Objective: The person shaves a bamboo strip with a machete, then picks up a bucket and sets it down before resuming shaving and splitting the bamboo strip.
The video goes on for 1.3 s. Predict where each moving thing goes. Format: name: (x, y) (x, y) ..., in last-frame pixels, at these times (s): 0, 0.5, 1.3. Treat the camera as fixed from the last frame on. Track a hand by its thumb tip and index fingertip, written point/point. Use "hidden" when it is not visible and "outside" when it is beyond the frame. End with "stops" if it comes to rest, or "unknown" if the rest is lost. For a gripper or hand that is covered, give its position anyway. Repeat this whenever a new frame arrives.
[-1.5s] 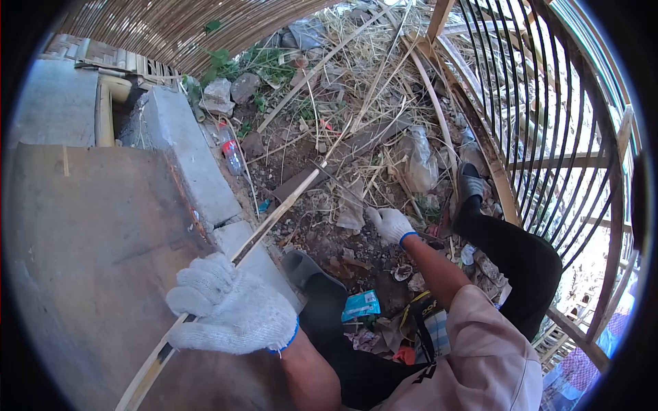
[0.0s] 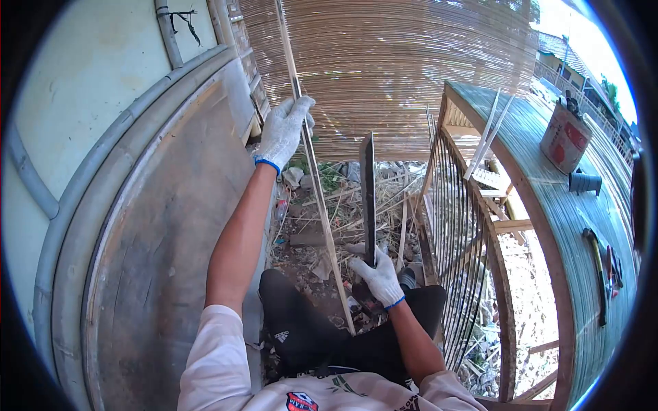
long thin bamboo strip: (311, 159) (332, 147) (331, 210)
machete: (369, 206) (351, 183) (343, 197)
left hand: (307, 100)/(312, 112) (332, 87)/(335, 91) (325, 223)/(333, 227)
right hand: (352, 261)/(352, 250) (316, 252)/(322, 244) (322, 251)/(324, 243)

